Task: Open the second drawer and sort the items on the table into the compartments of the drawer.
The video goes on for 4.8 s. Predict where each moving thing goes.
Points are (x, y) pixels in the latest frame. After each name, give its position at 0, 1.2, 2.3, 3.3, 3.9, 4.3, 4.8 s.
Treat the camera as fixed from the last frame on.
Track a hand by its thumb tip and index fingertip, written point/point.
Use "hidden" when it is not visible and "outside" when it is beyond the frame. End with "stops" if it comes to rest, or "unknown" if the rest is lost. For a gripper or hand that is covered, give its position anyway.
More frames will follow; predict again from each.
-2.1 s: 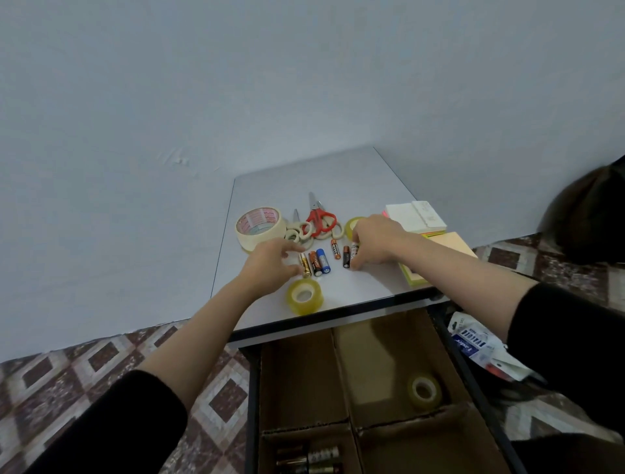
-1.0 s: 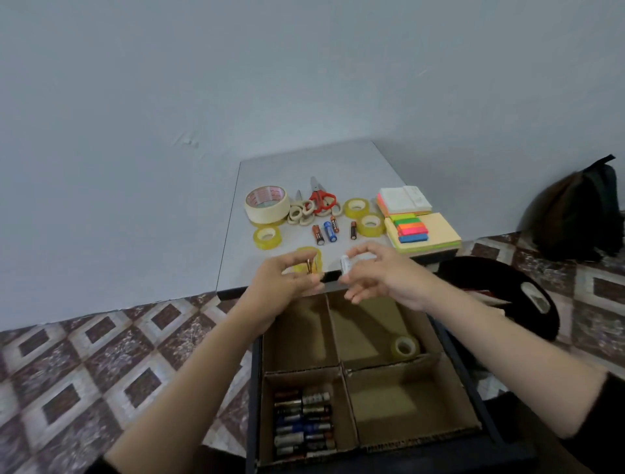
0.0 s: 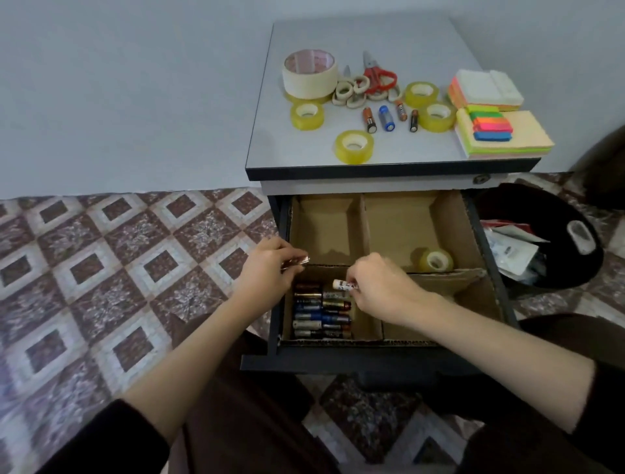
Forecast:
white battery: (344, 285) (332, 295) stops
left hand: (301, 263)/(304, 249) (298, 259)/(301, 247) (318, 318)/(325, 326) (335, 245)/(338, 244) (367, 109)/(361, 90) (383, 130)/(377, 88) (386, 130)/(382, 89)
right hand: (355, 285)/(351, 286) (338, 303)/(337, 295) (351, 267)/(348, 262) (372, 235)/(366, 239) (455, 92)/(443, 88) (415, 109)/(402, 98) (408, 103)/(393, 106)

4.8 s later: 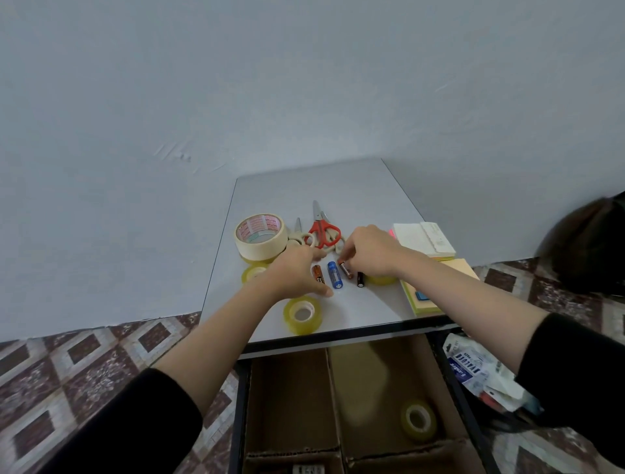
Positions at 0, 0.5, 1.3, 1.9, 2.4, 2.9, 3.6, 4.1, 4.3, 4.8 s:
blue battery: (335, 275) (331, 268) (336, 260) (286, 269) (259, 302) (245, 336) outside hidden hidden hidden
small orange battery: (345, 270) (339, 270) (345, 262) (296, 271) (270, 300) (257, 332) outside outside hidden hidden
copper and black battery: (318, 275) (318, 275) (318, 275) (331, 277) (325, 282) (324, 276) (309, 456) (310, 450) stops
small black battery: (360, 279) (360, 272) (360, 268) (339, 278) (336, 287) (335, 284) (302, 466) (303, 457) stops
left hand: (334, 290)/(326, 246) (349, 285)/(340, 246) (353, 268)/(349, 245) (306, 281)/(299, 252) (277, 315)/(271, 277) (265, 349)/(260, 306) outside outside outside outside
right hand: (352, 261)/(339, 261) (353, 287)/(353, 262) (354, 278)/(349, 246) (334, 262)/(338, 259) (323, 284)/(335, 264) (322, 274)/(330, 265) (303, 473)/(304, 472) (303, 463)/(302, 455) stops

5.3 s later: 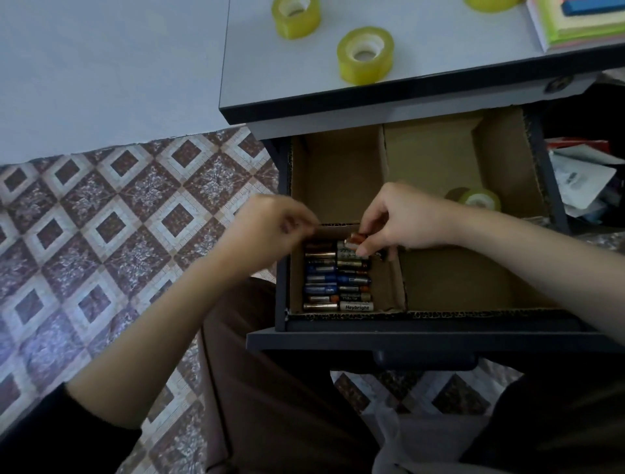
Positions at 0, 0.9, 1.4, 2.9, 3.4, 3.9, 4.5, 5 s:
small yellow tape roll: (365, 55) (365, 55) (365, 55) (365, 55) (360, 59) (456, 101) (560, 156) (542, 169)
small yellow tape roll: (296, 16) (296, 16) (296, 16) (296, 16) (296, 16) (332, 52) (449, 177) (457, 156)
left hand: (307, 223)/(318, 216) (297, 215)/(286, 183) (294, 214)/(287, 183) (274, 84)/(274, 88) (307, 22)/outside (358, 62)/(328, 16) (458, 190)/(439, 171) (462, 170)/(448, 151)
right hand: (353, 252)/(351, 247) (328, 268)/(313, 260) (342, 275)/(335, 269) (374, 58)/(390, 36) (338, 72)/(374, 22) (439, 119)/(463, 75) (544, 167)/(563, 141) (528, 181)/(546, 148)

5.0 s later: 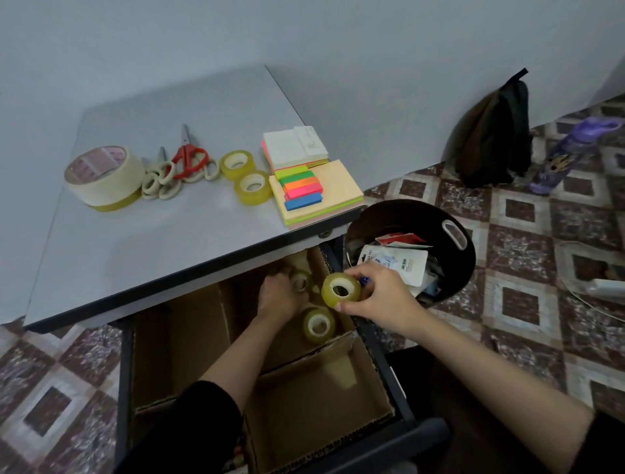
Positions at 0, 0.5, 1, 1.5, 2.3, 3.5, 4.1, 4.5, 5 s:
small yellow tape roll: (341, 290) (340, 288) (296, 287) (293, 283) (293, 290) (292, 283) (296, 282) stops
left hand: (306, 292)/(293, 278) (280, 323)/(274, 292) (250, 358)/(228, 309) (251, 359)/(232, 311) (252, 358)/(234, 311) (253, 360)/(236, 312) (225, 321)/(231, 313) (216, 183)/(217, 156) (242, 181)/(252, 150)
right hand: (332, 303)/(339, 272) (331, 300)/(340, 263) (295, 298)/(302, 292) (294, 295)/(301, 282) (297, 300)/(294, 283) (288, 304)/(289, 266) (263, 299)/(263, 303) (239, 189)/(248, 187) (227, 194)/(253, 156)

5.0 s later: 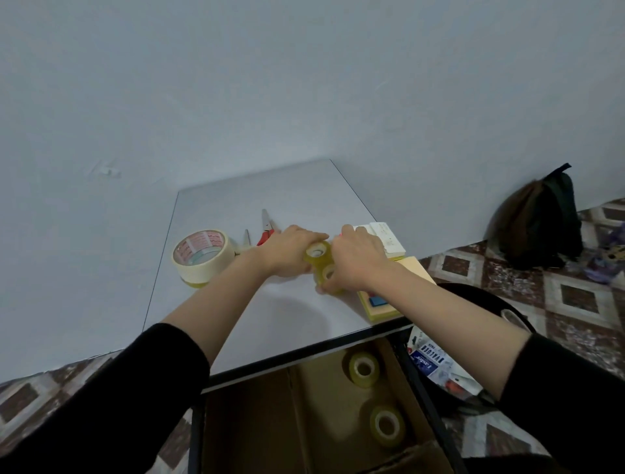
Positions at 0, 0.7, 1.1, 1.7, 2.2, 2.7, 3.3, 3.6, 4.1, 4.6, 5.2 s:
small yellow tape roll: (317, 253) (275, 252) (289, 420) (329, 389) (325, 398) (319, 412) hidden hidden hidden hidden hidden
small yellow tape roll: (328, 278) (317, 292) (359, 415) (403, 421) (401, 419) (361, 397) (320, 383) (319, 387) stops
left hand: (318, 268)/(326, 238) (282, 269)/(278, 220) (303, 441)/(298, 375) (339, 407)/(336, 391) (334, 395)/(330, 380) outside/(304, 403) (323, 457)/(304, 397) (322, 455)/(303, 396) (323, 454)/(303, 397) (323, 459)/(305, 400) (321, 463)/(305, 399)
right hand: (311, 283)/(333, 248) (300, 305)/(319, 270) (350, 446)/(350, 380) (395, 438)/(389, 384) (392, 437)/(387, 383) (349, 416)/(352, 367) (318, 396)/(319, 365) (323, 402)/(311, 364) (317, 408)/(310, 370) (321, 404)/(301, 374) (319, 413)/(318, 367)

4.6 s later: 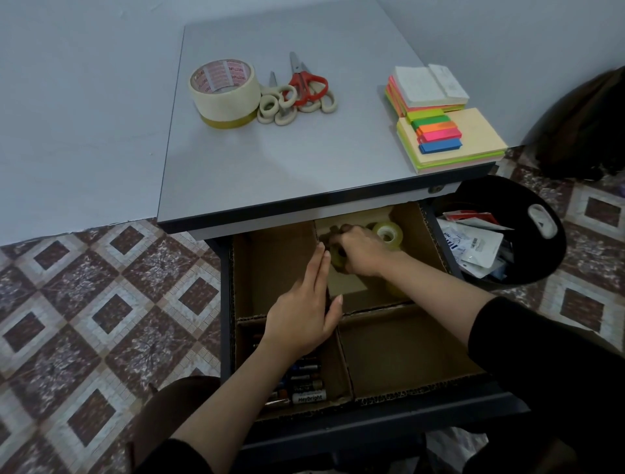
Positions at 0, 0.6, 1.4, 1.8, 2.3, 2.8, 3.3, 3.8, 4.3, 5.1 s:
small yellow tape roll: (339, 254) (341, 252) (337, 242) stops
wide cream masking tape roll: (225, 89) (225, 89) (225, 89) (225, 89) (225, 89) (227, 88) (144, 114) (115, 152) (174, 207) (353, 275)
large thin yellowish tape roll: (229, 121) (229, 121) (229, 121) (229, 121) (229, 121) (229, 121) (223, 102) (221, 107) (253, 100) (415, 239)
left hand: (347, 294)/(330, 250) (346, 296)/(330, 250) (346, 293)/(331, 246) (337, 275)/(328, 240) (212, 113)/(170, 81) (257, 101)/(210, 84) (178, 136)/(132, 100) (153, 171)/(99, 135) (212, 235)/(157, 187) (369, 310)/(330, 237)
right hand: (341, 261)/(323, 236) (338, 269)/(340, 232) (342, 261)/(352, 238) (351, 262)/(344, 259) (290, 153)/(288, 161) (281, 138)/(281, 150) (211, 118)/(235, 77) (202, 131)/(239, 87) (221, 140)/(264, 79) (399, 261)/(426, 214)

